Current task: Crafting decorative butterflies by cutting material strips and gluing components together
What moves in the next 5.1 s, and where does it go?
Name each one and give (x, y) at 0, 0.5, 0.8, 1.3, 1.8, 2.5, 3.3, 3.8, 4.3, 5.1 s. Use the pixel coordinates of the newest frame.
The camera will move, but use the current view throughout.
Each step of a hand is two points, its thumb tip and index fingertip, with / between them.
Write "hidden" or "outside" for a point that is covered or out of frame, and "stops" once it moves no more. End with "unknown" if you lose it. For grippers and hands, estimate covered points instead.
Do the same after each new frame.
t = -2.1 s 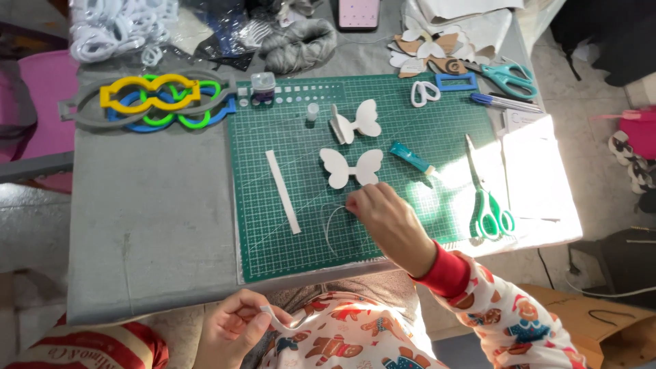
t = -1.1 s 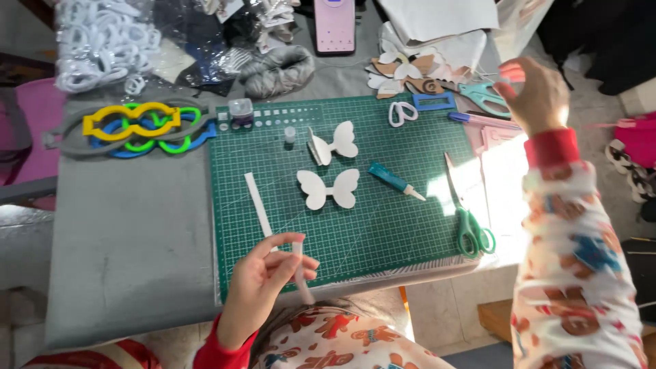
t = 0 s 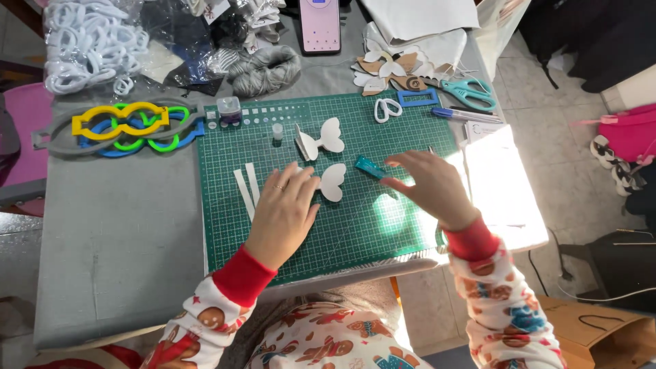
white butterfly cutout: (321, 183) (321, 224) (315, 226) (317, 225) (320, 224) (318, 224) (316, 224) stops
teal glue tube: (373, 170) (405, 181) (385, 200) (383, 195) (368, 205) (357, 209) (355, 209) (354, 209) (359, 211) (378, 194)
left hand: (317, 206)/(318, 180) (307, 254)/(308, 230) (331, 271)/(325, 252) (360, 280)/(333, 238) (374, 286)/(334, 230) (371, 277)/(335, 226) stops
right hand: (383, 179)/(386, 163) (404, 183)/(398, 178) (405, 191)/(393, 189) (387, 195)/(377, 191) (367, 204)/(364, 210) (352, 209)/(346, 211) (349, 209)/(345, 215) (348, 210)/(343, 215) (354, 211)/(349, 215) (394, 190)/(383, 188)

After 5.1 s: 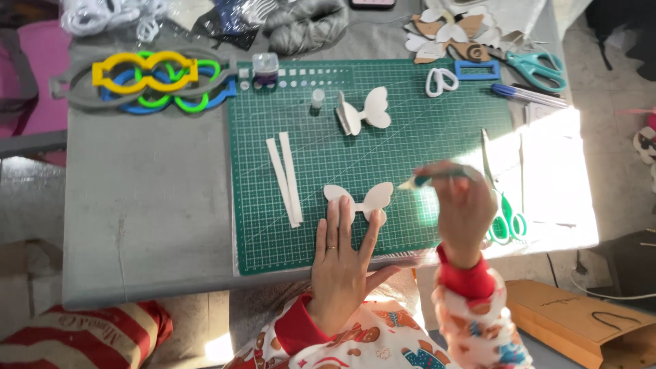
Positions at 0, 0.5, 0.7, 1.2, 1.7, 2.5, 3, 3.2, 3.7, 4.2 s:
white butterfly cutout: (359, 206) (373, 216) (373, 216) (373, 216) (373, 216) (373, 216) (373, 216) (373, 216) (373, 216) (365, 211)
teal glue tube: (430, 178) (438, 142) stops
white elastic hair tie: (434, 83) (434, 82) (430, 82) (379, 181) (381, 184) (370, 207) (365, 209) stops
left hand: (405, 266)/(378, 211) (377, 273)/(375, 254) (368, 252)/(363, 235) (395, 193)/(381, 172) (369, 182)/(367, 175) (356, 203)/(354, 201) (352, 207)/(351, 205) (349, 205)/(348, 204) (351, 201)/(357, 206) (349, 216)/(356, 216)
right hand: (451, 177)/(436, 172) (440, 78)/(449, 92) (450, 80)/(450, 88) (384, 190)/(388, 179) (397, 188)/(392, 185) (376, 202)/(380, 204) (373, 206)/(377, 207) (371, 206)/(375, 206) (368, 205)/(370, 200) (366, 202)/(369, 201)

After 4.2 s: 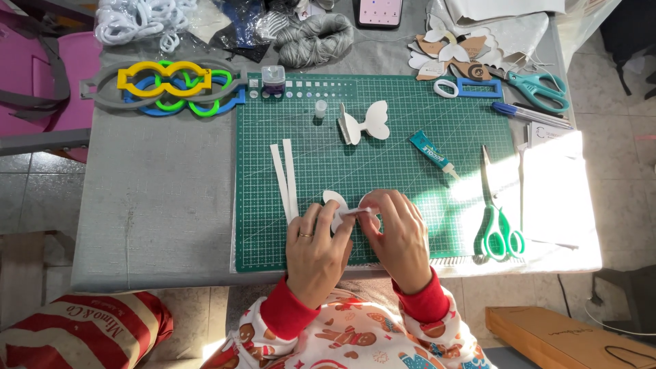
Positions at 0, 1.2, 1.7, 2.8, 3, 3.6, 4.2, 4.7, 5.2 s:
right hand: (360, 209)/(363, 208) (365, 233)/(358, 215) stops

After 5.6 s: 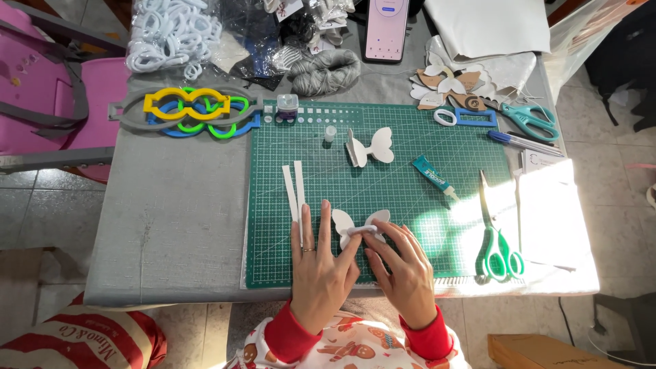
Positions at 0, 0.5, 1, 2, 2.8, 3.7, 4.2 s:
white material strip: (291, 196) (291, 196) (291, 196) (291, 196) (291, 196) (291, 196) (293, 212)
left hand: (348, 248)/(357, 232) (346, 255)/(356, 232) (349, 257)/(358, 232) (349, 256)/(358, 231) (350, 256)/(359, 229) (283, 166)/(271, 164) (303, 176)/(297, 169)
right hand: (372, 250)/(365, 234) (372, 250)/(365, 235) (372, 250)/(365, 233) (373, 249)/(365, 234) (373, 249)/(366, 234) (375, 254)/(374, 238) (424, 192)/(437, 171)

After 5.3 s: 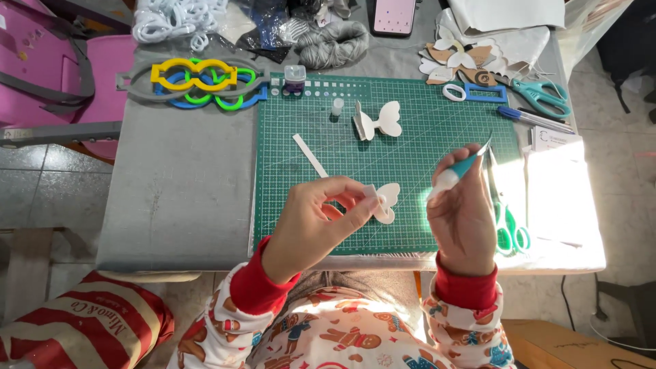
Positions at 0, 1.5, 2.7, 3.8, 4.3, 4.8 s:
white butterfly cutout: (377, 204) (377, 204) (377, 204) hidden (371, 206) (393, 204)
teal glue tube: (457, 171) (452, 212) (462, 210) (446, 164) stops
white material strip: (371, 195) (391, 230) (393, 229) (407, 228) (421, 204) (425, 194)
white elastic hair tie: (370, 200) (370, 200) (370, 200) hidden (368, 205) (380, 212)
left hand: (378, 203)/(378, 200) (389, 227)/(391, 227) (395, 233)/(396, 231) (403, 212)/(409, 208) (365, 226)/(362, 198) (383, 216)/(380, 202)
right hand: (477, 162)/(469, 149) (462, 213)/(460, 209) (472, 208)/(469, 207) (414, 204)/(397, 203) (425, 206)/(428, 200) (403, 205)/(421, 182)

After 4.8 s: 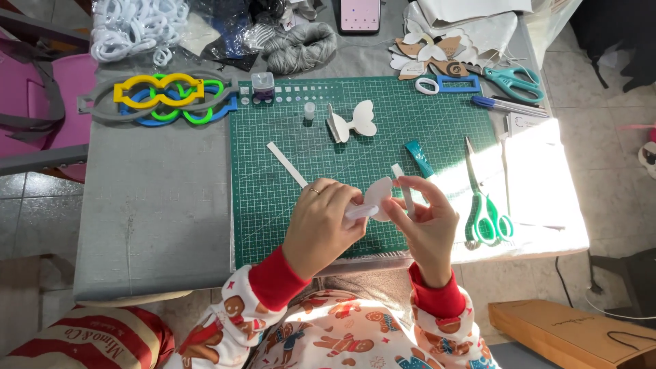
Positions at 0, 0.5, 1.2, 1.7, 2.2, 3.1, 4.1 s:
white butterfly cutout: (373, 203) (362, 207) (367, 202) (371, 204) (369, 208) (365, 214) (372, 214)
white material strip: (404, 190) (393, 182) (396, 214) (400, 220) (399, 221) (400, 209) (331, 197)
white elastic hair tie: (361, 212) (360, 219) (367, 216) (372, 216) (368, 216) (365, 221) (371, 231)
left hand: (363, 216)/(359, 202) (363, 221)/(366, 212) (365, 224)/(371, 204) (371, 225)/(375, 210) (376, 217)/(378, 208) (369, 221)/(371, 205) (370, 224)/(363, 211)
right hand: (383, 203)/(398, 179) (379, 192)/(382, 174) (379, 217)/(384, 209) (374, 217)/(388, 206) (375, 217)/(390, 209) (376, 215)/(395, 199) (371, 223)/(367, 214)

